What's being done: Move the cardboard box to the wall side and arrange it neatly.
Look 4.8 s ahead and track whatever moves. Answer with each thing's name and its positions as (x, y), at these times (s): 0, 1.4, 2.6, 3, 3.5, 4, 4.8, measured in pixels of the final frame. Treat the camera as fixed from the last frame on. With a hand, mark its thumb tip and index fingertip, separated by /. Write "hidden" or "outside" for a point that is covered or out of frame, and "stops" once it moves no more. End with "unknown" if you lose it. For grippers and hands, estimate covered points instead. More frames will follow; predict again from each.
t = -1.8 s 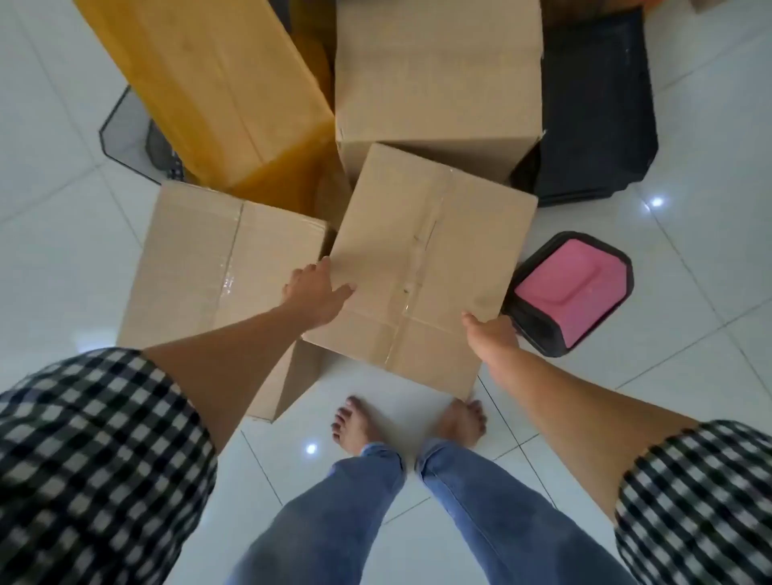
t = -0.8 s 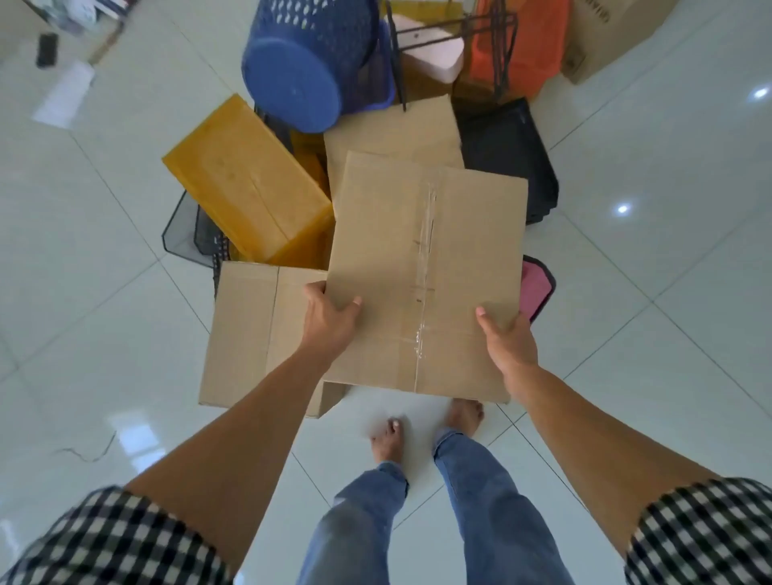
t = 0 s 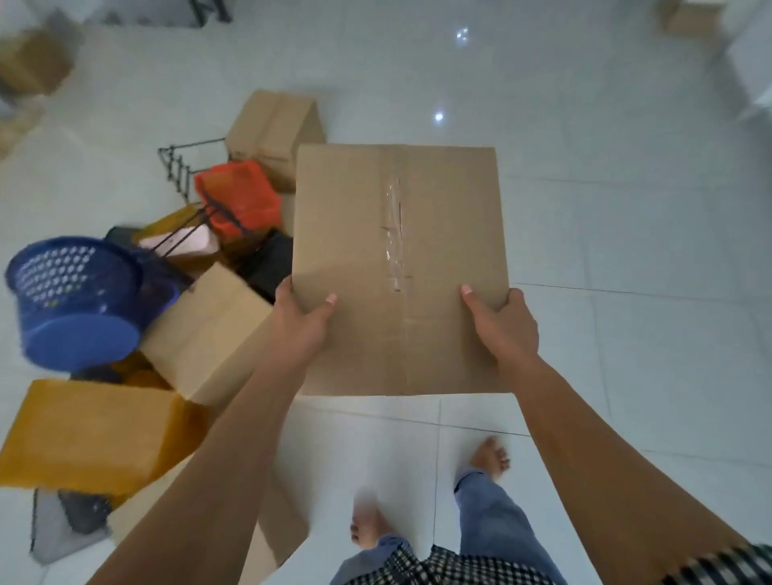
brown taped cardboard box: (401, 270) outside outside outside outside outside outside
left hand: (330, 291)/(295, 275) outside outside outside outside outside (757, 111)/(750, 108)
right hand: (468, 285)/(491, 298) outside outside outside outside outside outside

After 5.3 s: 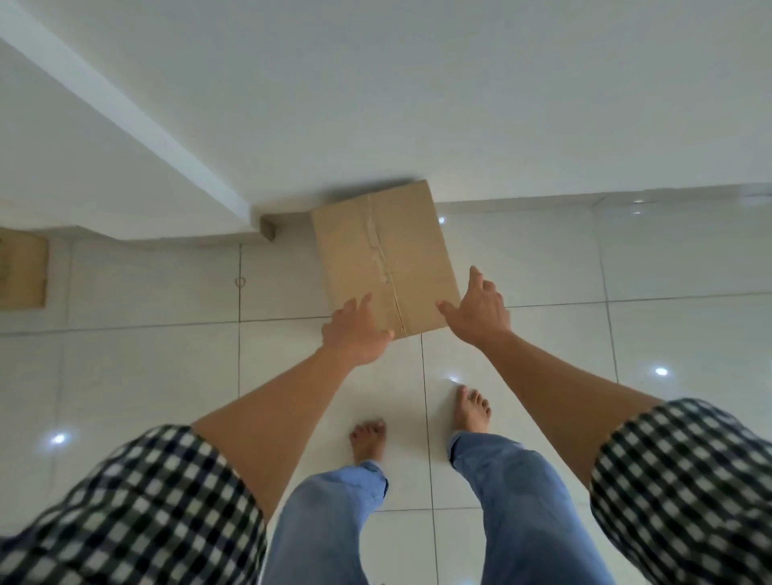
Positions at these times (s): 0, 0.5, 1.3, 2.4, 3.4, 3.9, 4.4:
left hand: (391, 329)/(366, 290) (486, 402)/(466, 329) outside outside unknown
right hand: (439, 301)/(477, 268) (534, 429)/(616, 396) outside outside outside unknown

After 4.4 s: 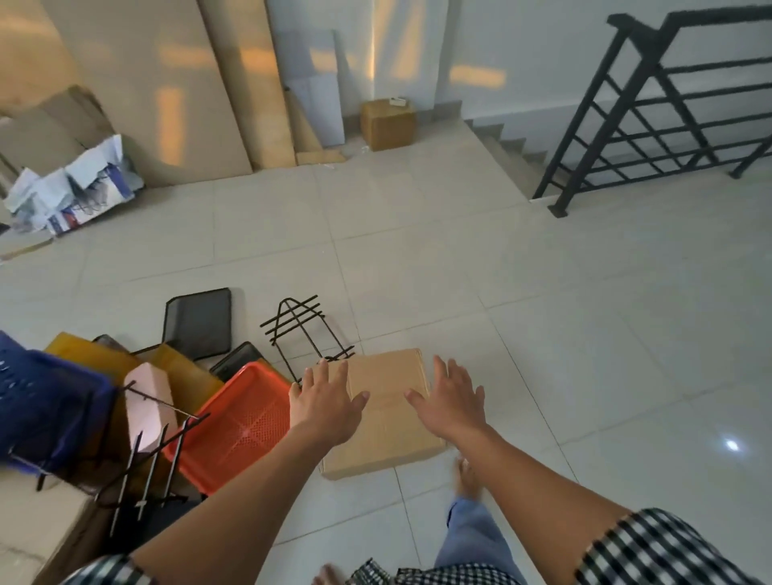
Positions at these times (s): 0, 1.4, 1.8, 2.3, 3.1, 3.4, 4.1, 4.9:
creased brown cardboard box: (384, 413) (384, 413) (384, 413) (373, 411) (371, 474) (382, 552) outside hidden
left hand: (366, 387)/(341, 355) (400, 392)/(378, 417) (395, 425)/(382, 454) (401, 434)/(404, 457) (440, 523)/(425, 578) outside outside unknown
right hand: (407, 386)/(439, 353) (395, 346)/(386, 328) (381, 365)/(375, 348) (380, 375)/(377, 361) (387, 410)/(363, 390) (413, 477)/(358, 437) outside unknown

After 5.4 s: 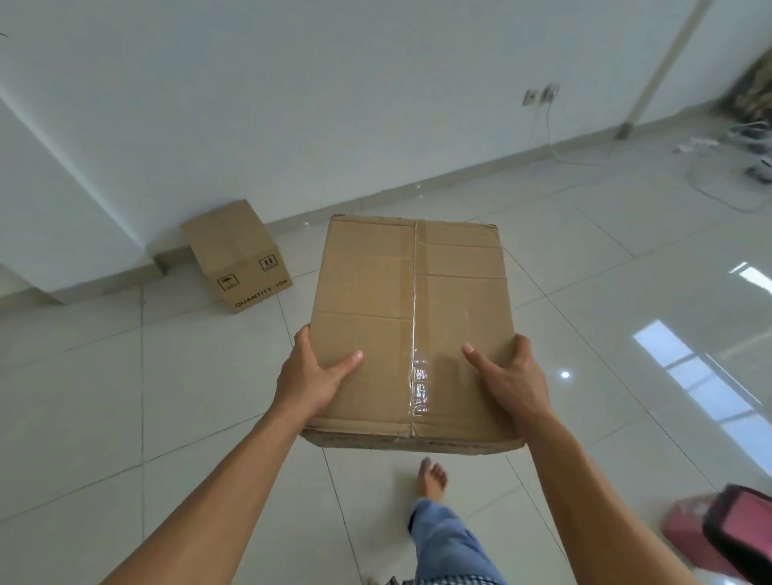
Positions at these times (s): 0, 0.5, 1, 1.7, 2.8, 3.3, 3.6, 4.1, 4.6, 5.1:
creased brown cardboard box: (414, 332) (387, 197) (343, 144) (305, 108) (299, 174) (293, 193) (295, 197) (295, 193) (290, 190) (287, 188)
left hand: (361, 350)/(318, 326) (349, 226)/(314, 221) (314, 169)/(284, 178) (285, 131)/(262, 142) (285, 197)/(273, 205) unknown
right hand: (465, 344)/(503, 337) (425, 210)/(451, 211) (378, 163)/(403, 164) (337, 128)/(358, 130) (320, 183)/(335, 183) (316, 207)/(329, 198) (321, 210)/(333, 199) (334, 226)/(347, 217) (323, 222)/(339, 223) (319, 225)/(331, 226)

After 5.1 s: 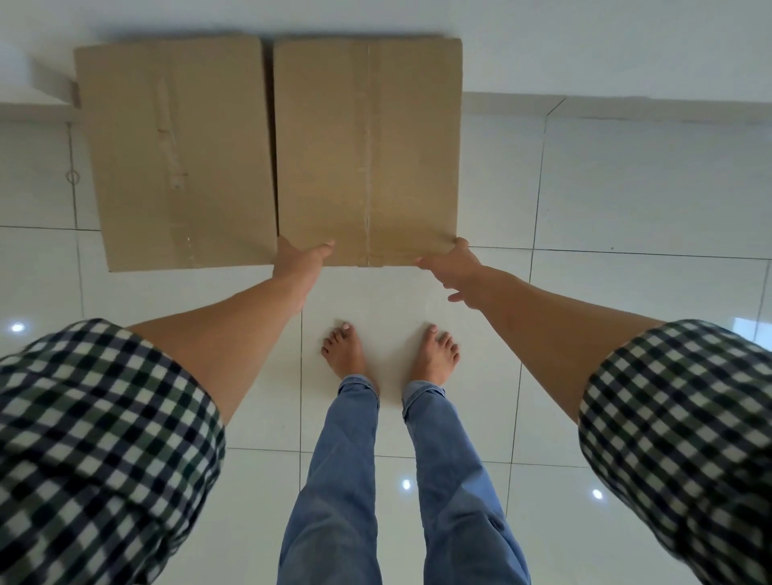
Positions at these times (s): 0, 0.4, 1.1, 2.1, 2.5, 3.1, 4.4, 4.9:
creased brown cardboard box: (368, 152) (348, 174) stops
left hand: (329, 238)/(276, 237) (363, 275)/(310, 226) (598, 302)/(564, 97) outside outside outside outside outside
right hand: (418, 261)/(449, 246) (436, 272)/(479, 241) (668, 347)/outside outside outside outside outside outside

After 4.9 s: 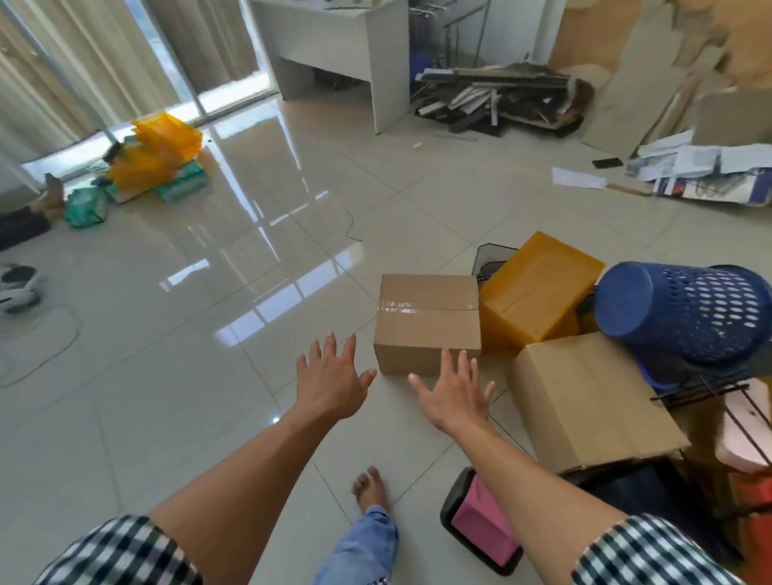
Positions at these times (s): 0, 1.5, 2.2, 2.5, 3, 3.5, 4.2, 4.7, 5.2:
brown taped cardboard box: (428, 321) (428, 321) (430, 325) (429, 330) (426, 322) (413, 331) outside outside outside
left hand: (372, 363)/(349, 327) (406, 238)/(420, 226) (412, 281)/(418, 275) (412, 287)/(414, 281) (409, 255)/(423, 255) (399, 239)/(435, 240) (216, 489)/(282, 510) outside unknown
right hand: (412, 371)/(448, 345) (423, 277)/(447, 299) (415, 332)/(421, 360) (415, 332)/(414, 358) (404, 321)/(403, 350) (354, 318)/(349, 355) outside outside outside

